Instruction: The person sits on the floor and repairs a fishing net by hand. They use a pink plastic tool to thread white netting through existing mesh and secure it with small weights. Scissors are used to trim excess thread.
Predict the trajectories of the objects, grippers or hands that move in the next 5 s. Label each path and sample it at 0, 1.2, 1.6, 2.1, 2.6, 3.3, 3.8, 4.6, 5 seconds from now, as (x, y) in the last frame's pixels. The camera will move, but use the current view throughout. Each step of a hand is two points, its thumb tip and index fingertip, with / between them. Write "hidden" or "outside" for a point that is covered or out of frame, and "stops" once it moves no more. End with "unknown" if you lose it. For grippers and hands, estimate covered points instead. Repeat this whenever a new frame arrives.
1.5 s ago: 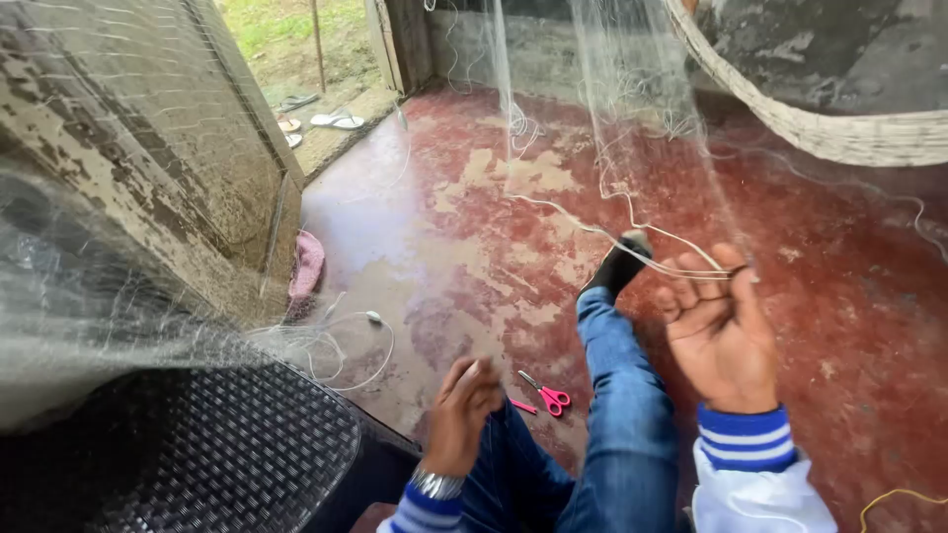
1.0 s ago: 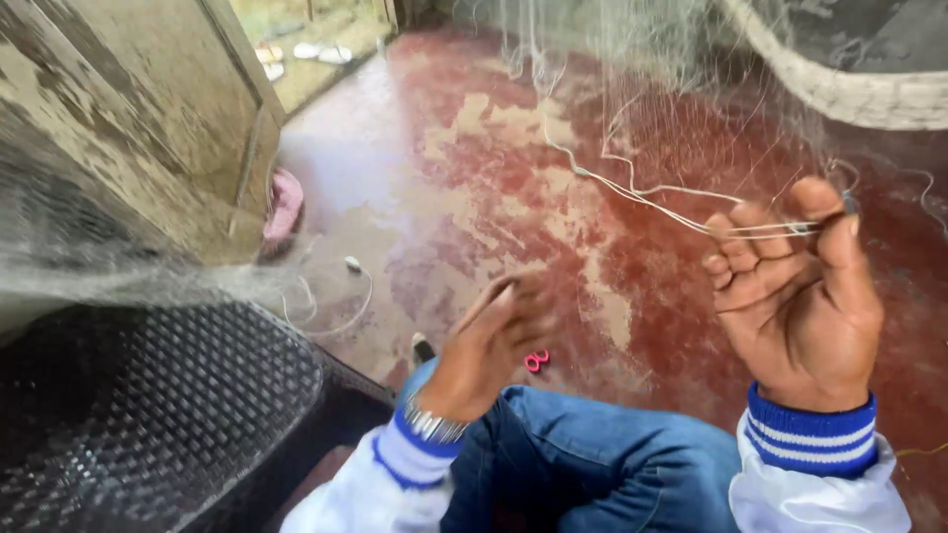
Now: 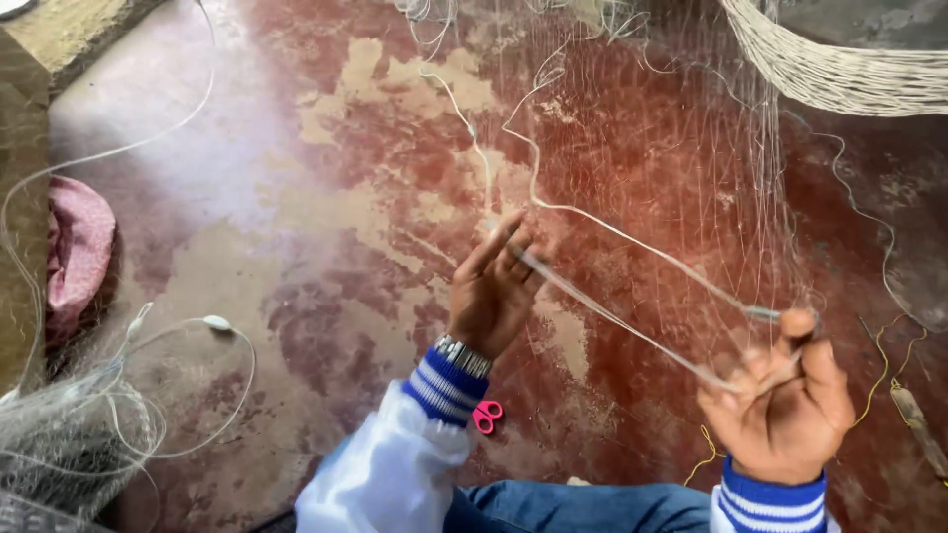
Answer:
fishing net with white weighted cord: (652, 222) (646, 201) (621, 182) (574, 189) (583, 197) (626, 165) (603, 177) (703, 177) (664, 183)
left hand: (497, 233)/(518, 213) (439, 263)/(447, 261) (458, 272)/(467, 267) (581, 290)/(578, 280) (504, 232)/(498, 217) (414, 238)/(418, 232) (421, 227)/(427, 233) (414, 195)/(421, 191) (392, 164)/(398, 175)
right hand: (821, 349)/(799, 322) (737, 312)/(749, 295) (769, 308)/(783, 292) (642, 289)/(585, 280) (716, 295)/(693, 307) (802, 264)/(775, 260) (805, 252)/(779, 249) (789, 269)/(766, 260) (730, 275)/(695, 275)

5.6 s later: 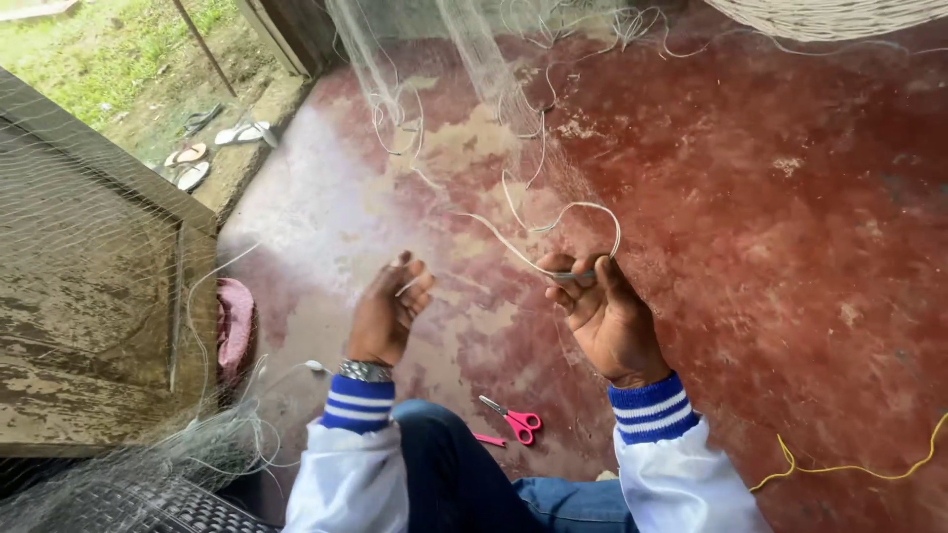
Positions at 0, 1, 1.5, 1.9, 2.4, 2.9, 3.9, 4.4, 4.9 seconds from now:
fishing net with white weighted cord: (533, 185) (499, 200) (466, 211) (386, 238) (378, 212) (399, 209) (407, 213) stops
pink-handled scissors: (514, 420) (514, 420) (514, 420) (514, 420) (521, 392) (528, 361) (421, 265) stops
left hand: (397, 263)/(406, 254) (430, 257)/(455, 234) (409, 254)/(418, 249) (387, 266)/(391, 261) (404, 255)/(413, 238) (434, 255)/(443, 247) (436, 261)/(441, 256) (438, 263)/(443, 258) (440, 262)/(451, 260)
right hand: (607, 259)/(582, 270) (617, 293)/(598, 286) (569, 298)/(551, 288) (509, 357)/(506, 352) (549, 418)/(546, 410) (543, 355)/(542, 348) (456, 270)/(458, 264) (454, 267)/(453, 259) (450, 258)/(462, 242)

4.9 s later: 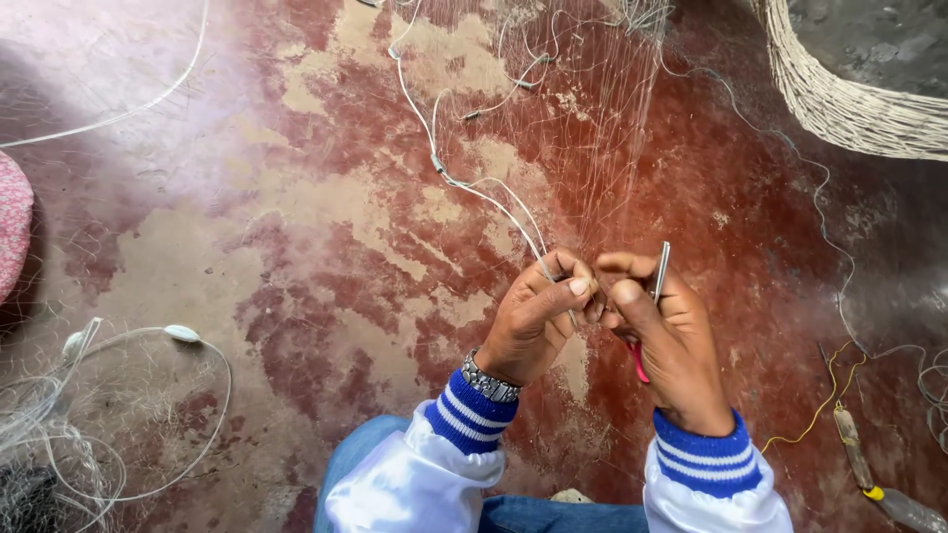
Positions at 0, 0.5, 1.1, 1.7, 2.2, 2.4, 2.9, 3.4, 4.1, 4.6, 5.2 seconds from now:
pink-handled scissors: (647, 318) (656, 307) (637, 292) (631, 279) (632, 281) (634, 287) (619, 268) (616, 270) (591, 288) (587, 290) (575, 288)
left hand: (581, 283)/(584, 281) (531, 240)/(545, 253) (537, 250)/(539, 259) (546, 257)/(548, 268) (556, 261)/(554, 271) (565, 268)/(569, 281) (570, 274)/(583, 274) (572, 272)/(589, 259) (556, 256)/(559, 263) (553, 252)/(565, 242) (565, 266)/(574, 252)
right hand: (621, 291)/(606, 260) (616, 290)/(612, 284) (626, 292)/(625, 274) (621, 279)/(621, 261) (626, 276)/(629, 262) (617, 273)/(625, 257) (612, 264)/(621, 254) (612, 257)/(612, 250) (596, 278)/(604, 267) (593, 281)/(602, 270) (586, 281)/(590, 265)

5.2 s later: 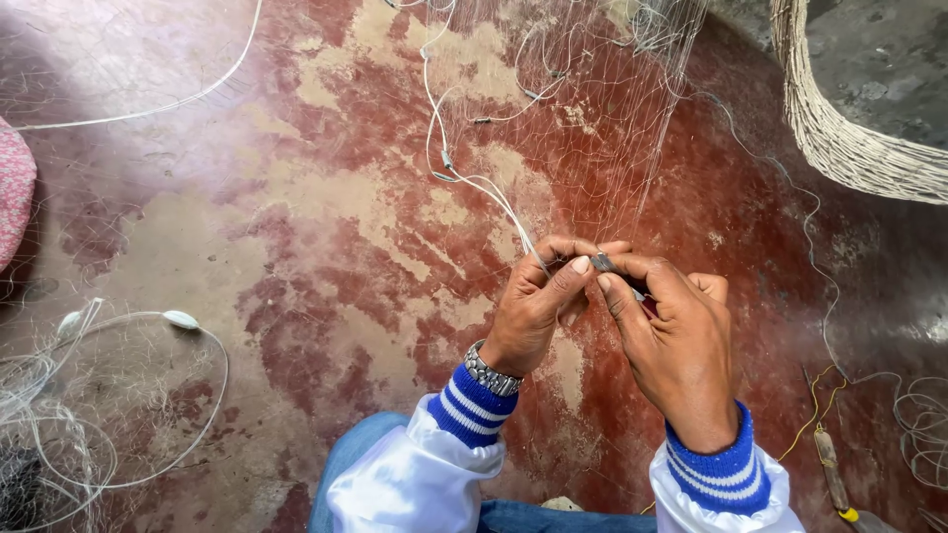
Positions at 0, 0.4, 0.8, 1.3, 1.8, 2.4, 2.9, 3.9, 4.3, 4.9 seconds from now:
fishing net with white weighted cord: (541, 170) (539, 171) (531, 167) (574, 198) (620, 226) (666, 272) (639, 256) (547, 196) (555, 192) (540, 180)
pink-handled scissors: (630, 289) (627, 281) (638, 321) (650, 363) (692, 413) (764, 487) (733, 453) (636, 361) (623, 375) (600, 363)
left hand: (583, 270)/(593, 257) (582, 256)/(594, 252) (533, 231)/(571, 228) (518, 230)/(550, 220) (530, 238)/(552, 227) (584, 270)/(611, 269) (561, 293)/(574, 288) (595, 325)/(561, 301) (606, 331)/(572, 310) (580, 302)/(547, 289)
right hand: (604, 286)/(608, 271) (616, 279)/(610, 270) (584, 273)/(579, 291) (688, 325)/(674, 333) (719, 381)/(703, 375) (751, 408)/(724, 397) (719, 391)/(694, 379) (629, 347)/(615, 332) (612, 352)/(598, 338) (591, 318)/(578, 309)

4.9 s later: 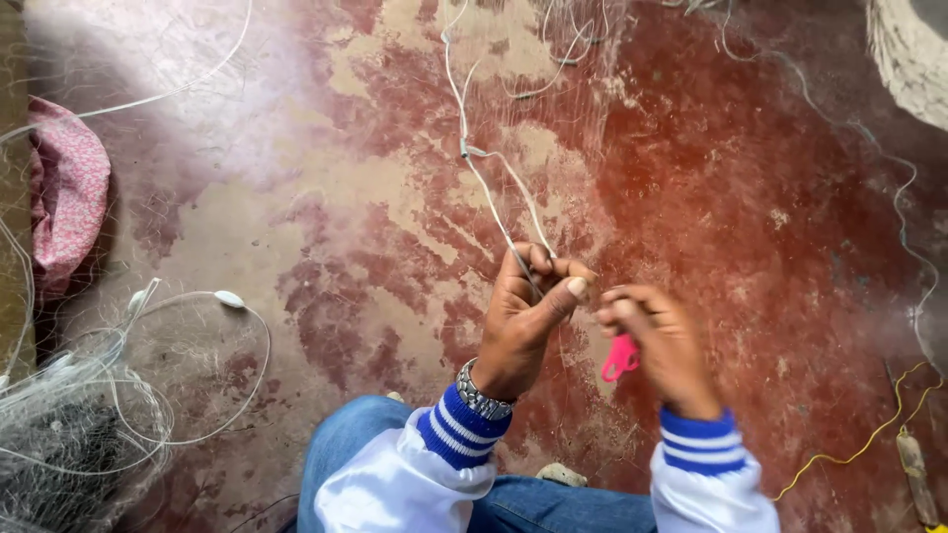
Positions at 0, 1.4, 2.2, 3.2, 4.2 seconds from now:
fishing net with white weighted cord: (526, 155) (673, 211) (665, 199) (646, 192) (499, 76)
pink-handled scissors: (621, 349) (549, 415) stops
pink plastic netting needle: hidden (495, 447) (495, 447) (495, 447) (468, 426)
left hand: (577, 280)/(543, 268) (559, 214)/(598, 222) (585, 230)/(628, 191) (573, 210)/(595, 220) (506, 208)/(494, 192)
right hand: (620, 303)/(608, 295) (792, 392)/(790, 376) (741, 396)/(728, 374) (727, 374)/(705, 352) (474, 431)/(477, 423)

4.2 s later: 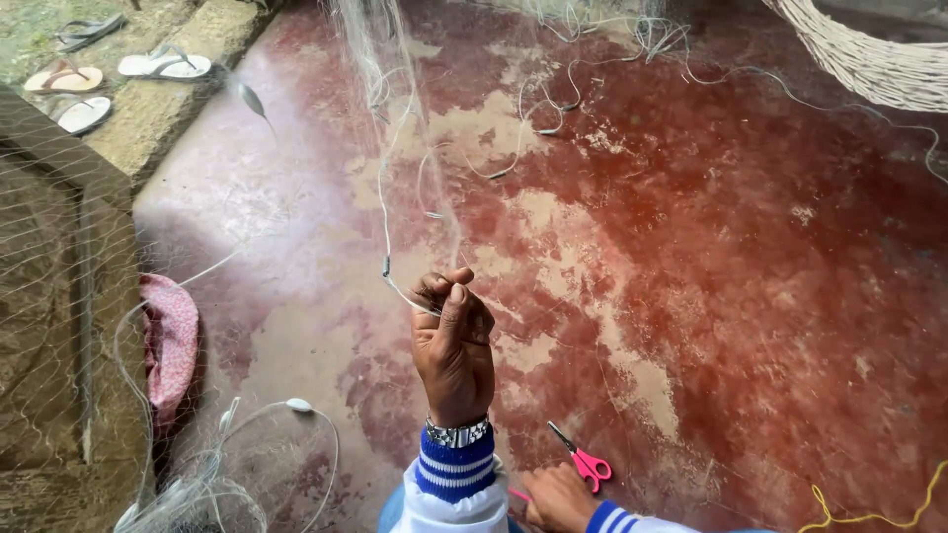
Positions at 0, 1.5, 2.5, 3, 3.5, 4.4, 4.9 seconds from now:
fishing net with white weighted cord: (422, 200) (484, 231) (496, 233) (489, 237) (486, 237) (475, 241) (471, 237)
pink plastic netting needle: (520, 495) (599, 336) (619, 330) (619, 333) (637, 338) (719, 333) (598, 358)
left hand: (455, 293)/(444, 283) (598, 358)/(560, 322) (609, 371)/(569, 321) (587, 354)/(559, 317) (556, 342)/(533, 309) (549, 340)/(528, 309) (565, 354)/(533, 322)
right hand: (533, 500)/(536, 491) (622, 385)/(638, 375) (621, 364)/(609, 316) (633, 356)/(617, 330) (648, 349)/(638, 344) (709, 337)/(700, 337) (587, 364)/(583, 339)

